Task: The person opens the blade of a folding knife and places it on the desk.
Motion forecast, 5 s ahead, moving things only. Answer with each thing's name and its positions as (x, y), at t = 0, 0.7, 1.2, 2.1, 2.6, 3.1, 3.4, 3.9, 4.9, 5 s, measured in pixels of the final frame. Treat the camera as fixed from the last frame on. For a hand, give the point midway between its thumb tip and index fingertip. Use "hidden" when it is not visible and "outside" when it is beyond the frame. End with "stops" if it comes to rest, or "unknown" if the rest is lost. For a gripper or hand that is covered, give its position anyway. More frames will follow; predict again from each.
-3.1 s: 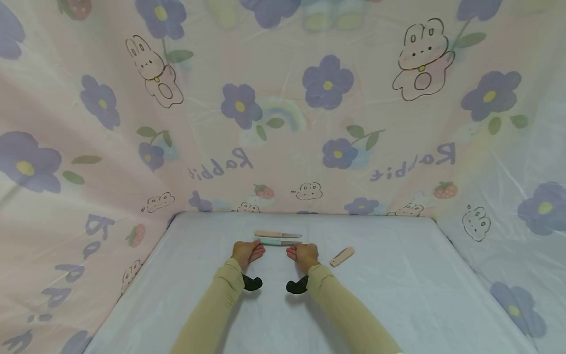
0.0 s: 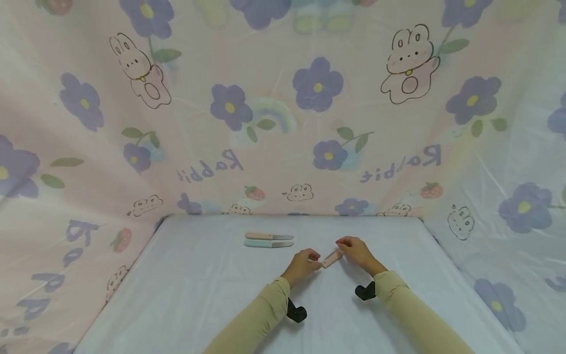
pink folding knife: (332, 259) (331, 259) (326, 258) (316, 268) (309, 276) (308, 273) (306, 276) (306, 274) (298, 273) (297, 273)
left hand: (323, 263) (327, 265) (319, 255) (307, 251) (307, 257) (310, 261) (309, 263) (307, 270) (297, 274) (296, 274)
right hand: (341, 244) (341, 250) (336, 255) (321, 267) (315, 276) (316, 272) (314, 275) (313, 277) stops

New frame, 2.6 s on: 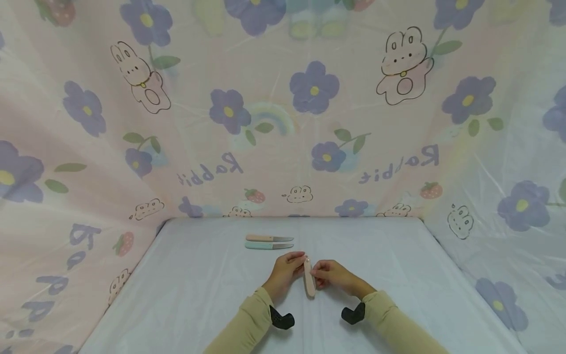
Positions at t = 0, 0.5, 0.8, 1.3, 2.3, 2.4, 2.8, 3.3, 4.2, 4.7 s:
pink folding knife: (309, 277) (308, 274) (306, 277) (306, 275) (298, 274) (297, 274) (293, 278) (292, 286) (292, 305) (290, 305)
left hand: (307, 258) (310, 262) (308, 263) (307, 270) (297, 275) (296, 275) (291, 281) (289, 290) (287, 305) (285, 305)
right hand: (315, 277) (316, 273) (314, 275) (312, 278) (315, 279) (315, 280) (314, 285) (315, 290) (314, 299) (312, 300)

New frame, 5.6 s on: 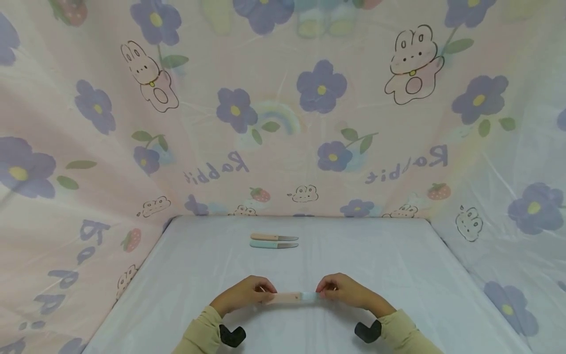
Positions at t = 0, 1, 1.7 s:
pink folding knife: (292, 298) (278, 263) (274, 256)
left hand: (276, 297) (261, 259) (258, 251)
right hand: (322, 296) (302, 265) (296, 258)

